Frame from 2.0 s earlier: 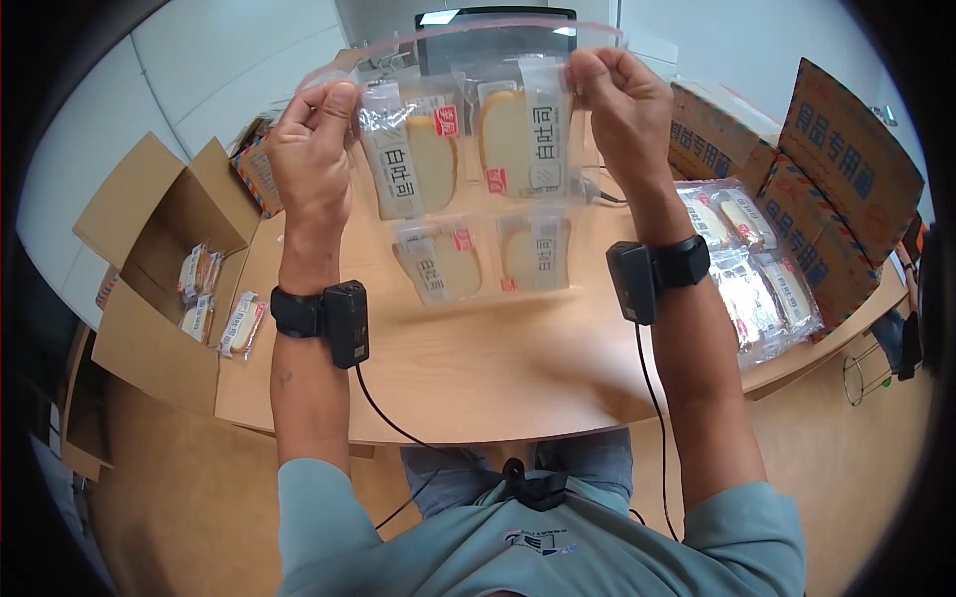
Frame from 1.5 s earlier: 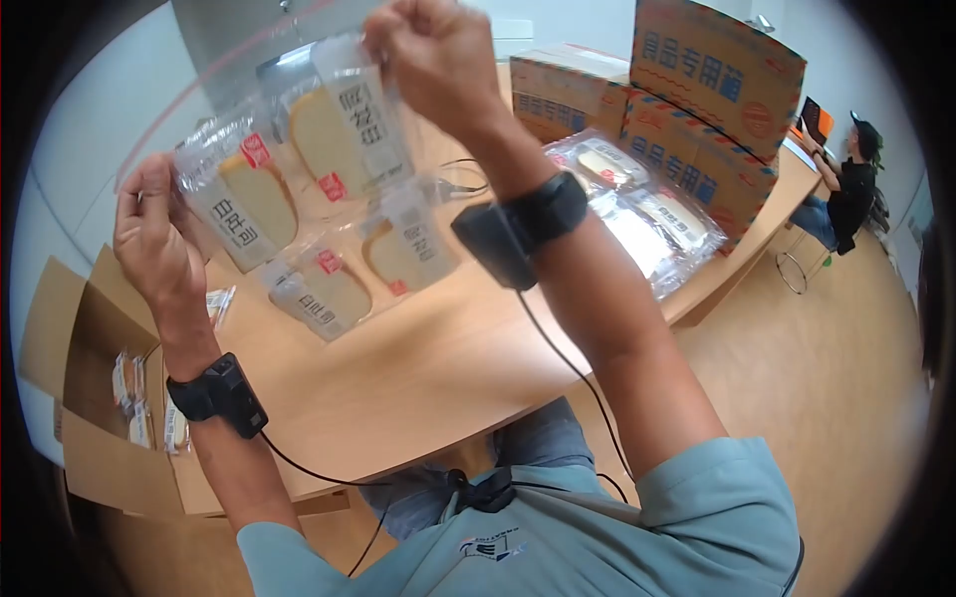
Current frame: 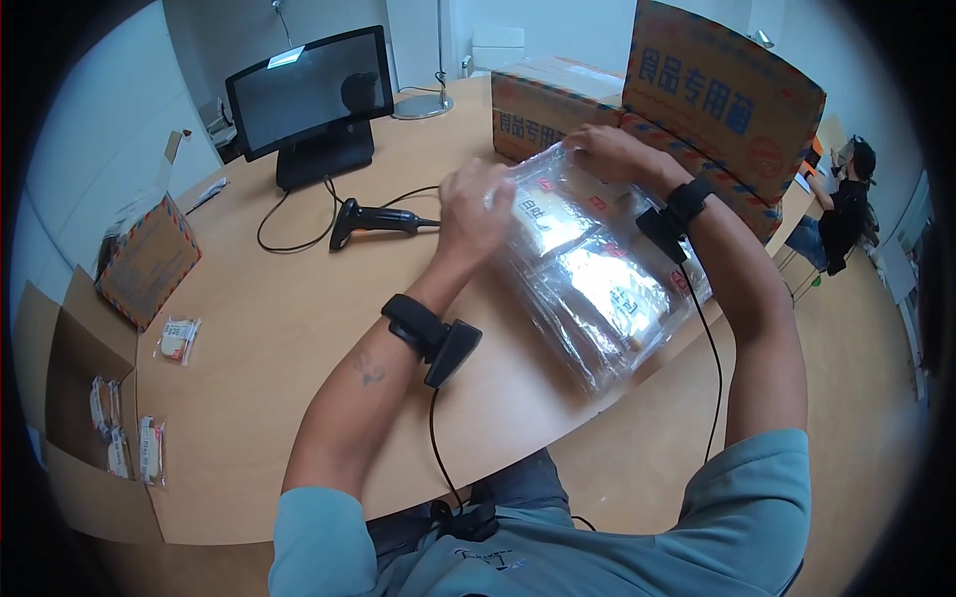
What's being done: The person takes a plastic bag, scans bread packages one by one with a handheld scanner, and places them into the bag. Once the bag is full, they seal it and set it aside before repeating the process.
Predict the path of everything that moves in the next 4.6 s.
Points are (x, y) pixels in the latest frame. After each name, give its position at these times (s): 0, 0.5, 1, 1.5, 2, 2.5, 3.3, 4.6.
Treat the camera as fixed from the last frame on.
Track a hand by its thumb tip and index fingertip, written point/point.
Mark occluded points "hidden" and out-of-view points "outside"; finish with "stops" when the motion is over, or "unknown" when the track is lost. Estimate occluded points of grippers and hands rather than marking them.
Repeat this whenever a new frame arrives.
clear zip bag with red strip: hidden hidden (464, 44) (214, 229) (299, 367) (367, 387) (361, 377) (361, 377)
black handheld barcode scanner: (370, 221) (370, 221) (370, 221) (370, 221) (370, 221) (370, 221) (345, 223) (363, 215)
left hand: (502, 186)/(491, 164) (490, 183)/(476, 161) (284, 206)/(292, 207) (133, 350)/(166, 332) (183, 405)/(207, 378) (287, 422)/(276, 388) (177, 399)/(154, 383) (145, 435)/(137, 438)
right hand: (576, 153)/(573, 155) (578, 93)/(580, 92) (468, 42)/(478, 37) (243, 279)/(254, 277) (354, 350)/(362, 348) (374, 416)/(372, 410) (332, 215)/(335, 204) (374, 211)/(380, 202)

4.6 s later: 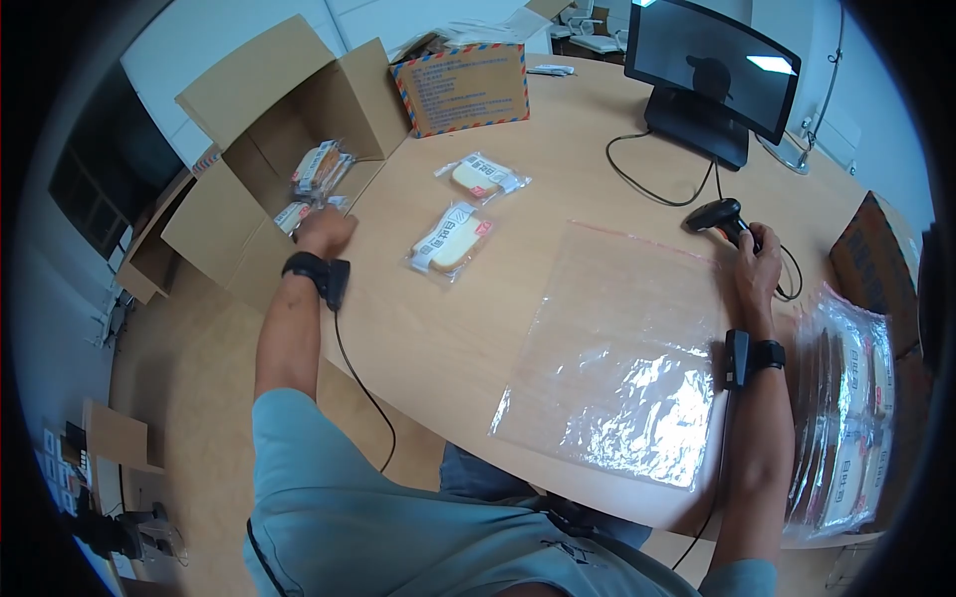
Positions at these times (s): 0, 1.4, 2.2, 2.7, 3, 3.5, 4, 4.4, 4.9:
black handheld barcode scanner: (723, 219) (724, 223) (727, 224) (735, 216) (734, 205) (727, 208) (727, 219) (733, 226) (741, 236)
wrapped white toast slice: hidden (434, 205) (578, 213) (603, 190) (651, 206) (657, 214) (655, 199) (700, 214) (673, 221)
left hand: (351, 222)/(336, 217) (412, 240)/(419, 215) (544, 216)/(558, 208) (575, 197)/(580, 190) (628, 207)/(633, 201) (637, 217)/(641, 210) (631, 213)/(638, 199) (643, 248)/(675, 216) (585, 245)/(591, 236)
right hand: (748, 233)/(752, 227) (737, 243)/(750, 225) (735, 251)/(749, 227) (737, 239)/(752, 233) (726, 227)/(754, 222) (720, 227)/(746, 224) (730, 242)/(746, 226) (745, 179)/(705, 203) (707, 231)/(703, 223)

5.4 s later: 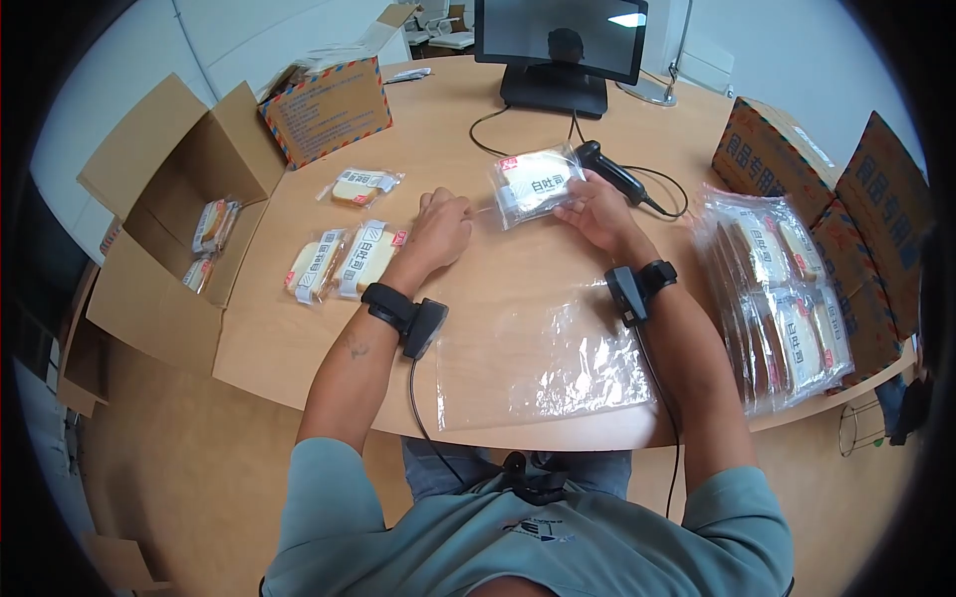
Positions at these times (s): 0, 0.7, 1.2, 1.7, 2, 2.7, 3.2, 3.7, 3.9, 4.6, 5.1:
black handheld barcode scanner: (609, 172) (609, 172) (609, 172) (609, 172) (609, 172) (609, 172) (609, 172) (595, 162) (593, 161) (567, 132) (541, 147)
wrapped white toast slice: (535, 184) (546, 175) (554, 149) (510, 173) (506, 214) (484, 292) stops
wrapped white toast slice: (367, 260) (367, 260) (367, 260) (367, 260) (367, 260) (367, 260) (367, 260) (396, 242) (410, 221) (488, 176) (483, 174)
left hand: (465, 221)/(468, 212) (483, 228)/(484, 224) (485, 220)/(491, 206) (488, 218)/(492, 214) (488, 214)/(482, 208) (488, 218)/(487, 215) (476, 205)/(470, 191) (415, 257)/(401, 230) (427, 235)/(423, 208) (446, 152)/(491, 147) (443, 151)/(491, 146)
right hand: (570, 182)/(563, 172) (578, 182)/(573, 171) (591, 156)/(582, 141) (537, 149)/(531, 143) (525, 180)/(522, 179) (469, 186)/(481, 222) (492, 184)/(498, 187) (604, 176)/(618, 166) (597, 176)/(611, 163) (559, 157)/(584, 134) (537, 174)/(553, 145)

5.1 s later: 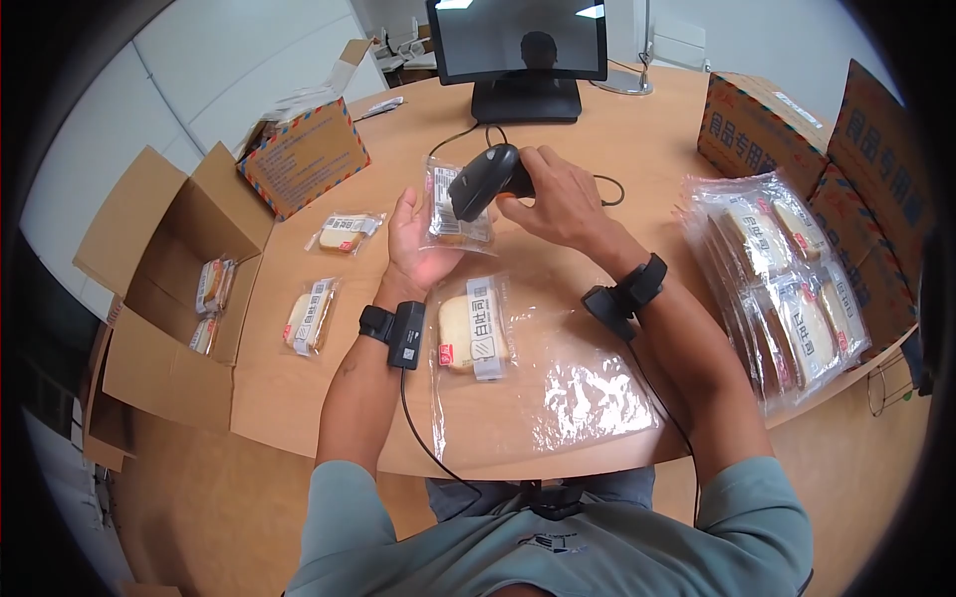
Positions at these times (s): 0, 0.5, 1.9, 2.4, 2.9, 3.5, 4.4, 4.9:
clear zip bag with red strip: (538, 343) (538, 343) (532, 345) (521, 345) (514, 349) (517, 357) (522, 345) (506, 351)
black handheld barcode scanner: (496, 178) (528, 165) (485, 214) stops
wrapped white toast slice: (453, 209) (440, 200) (467, 176) (478, 220) (478, 250) (461, 293) stops
left hand: (411, 191)/(459, 176) (407, 187)/(439, 166) (446, 255)/(447, 242) (447, 248)/(450, 251) (448, 248)/(451, 249) (445, 244)/(445, 247) (446, 253)/(436, 233) (490, 279)/(481, 246)
right hand: (506, 200)/(519, 167) (553, 186)/(548, 150) (490, 153)/(488, 145) (497, 187)/(491, 186) (486, 218)/(486, 221) (450, 229)/(464, 247) (510, 236)/(516, 228) (516, 250)/(526, 245)

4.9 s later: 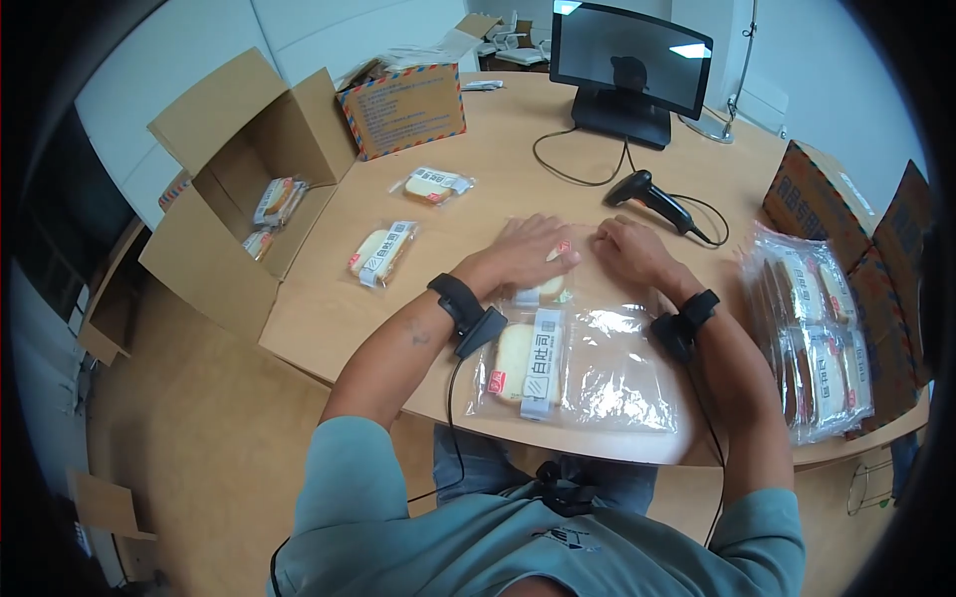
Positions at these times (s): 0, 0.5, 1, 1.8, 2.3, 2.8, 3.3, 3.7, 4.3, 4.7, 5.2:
clear zip bag with red strip: (575, 328) (597, 323) (597, 323) (597, 323) (597, 323) (597, 323) (599, 322) (593, 318) (593, 324) (595, 326) (586, 327)
black handheld barcode scanner: (650, 197) (662, 190) (673, 175) (657, 166) (657, 183) stops
wrapped white toast slice: (382, 252) (398, 243) (565, 167) (585, 186) (575, 174) (621, 160) (616, 164) (595, 185) (623, 273) (624, 306) (620, 338)
left hand: (577, 260)/(570, 231) (408, 262)/(401, 227) (521, 148)/(561, 148) (559, 172)/(583, 172) (545, 155)/(573, 155) (618, 194)/(596, 124) (569, 226)/(569, 219) (573, 220)/(577, 215) (572, 222)/(573, 222) (574, 220)/(572, 219) (559, 224)/(557, 212)
right hand: (601, 243)/(608, 242) (662, 190)/(667, 179) (651, 198)/(665, 188) (635, 188)/(653, 176) (655, 204)/(665, 182) (635, 152)/(629, 148) (644, 159)/(642, 149) (621, 173)/(618, 167) (630, 217)/(645, 224) (595, 206)/(616, 246) (627, 231)/(622, 222)

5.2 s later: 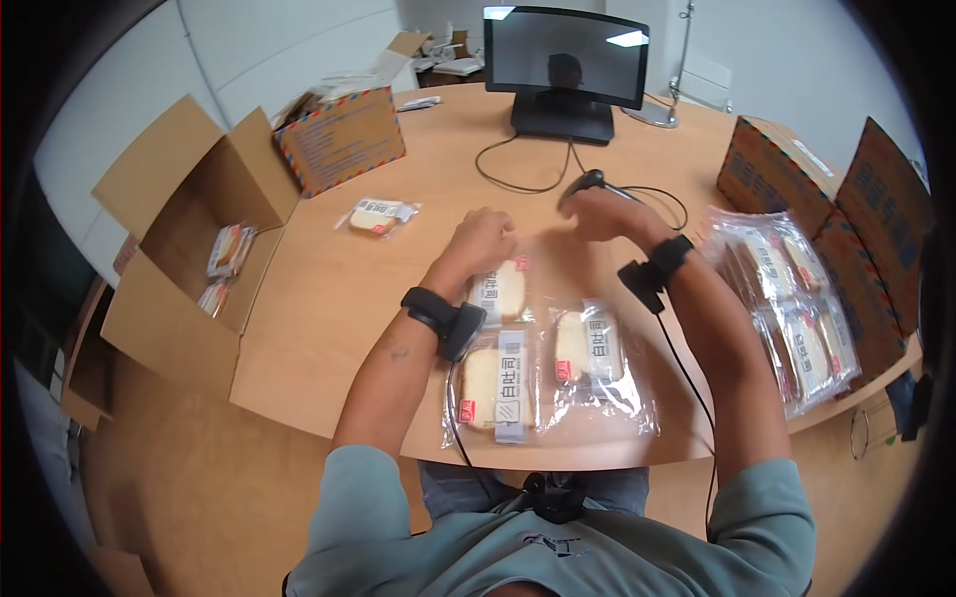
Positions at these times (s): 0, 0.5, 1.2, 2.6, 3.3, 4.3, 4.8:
black handheld barcode scanner: (592, 184) (604, 187) (622, 165) (590, 188) (628, 210) stops
wrapped white toast slice: (378, 216) (385, 214) (478, 174) (541, 161) (587, 175) (566, 229) (572, 266)
left hand: (508, 239)/(505, 228) (411, 224)/(397, 202) (465, 180)/(467, 170) (534, 196)/(533, 158) (547, 225)/(549, 184) (528, 241)/(523, 243) (520, 240)/(513, 241)
right hand: (580, 236)/(574, 227) (615, 198)/(621, 179) (617, 188)/(635, 178) (598, 202)/(611, 192) (619, 156)/(616, 151) (588, 195)/(583, 196) (589, 219)/(587, 223)

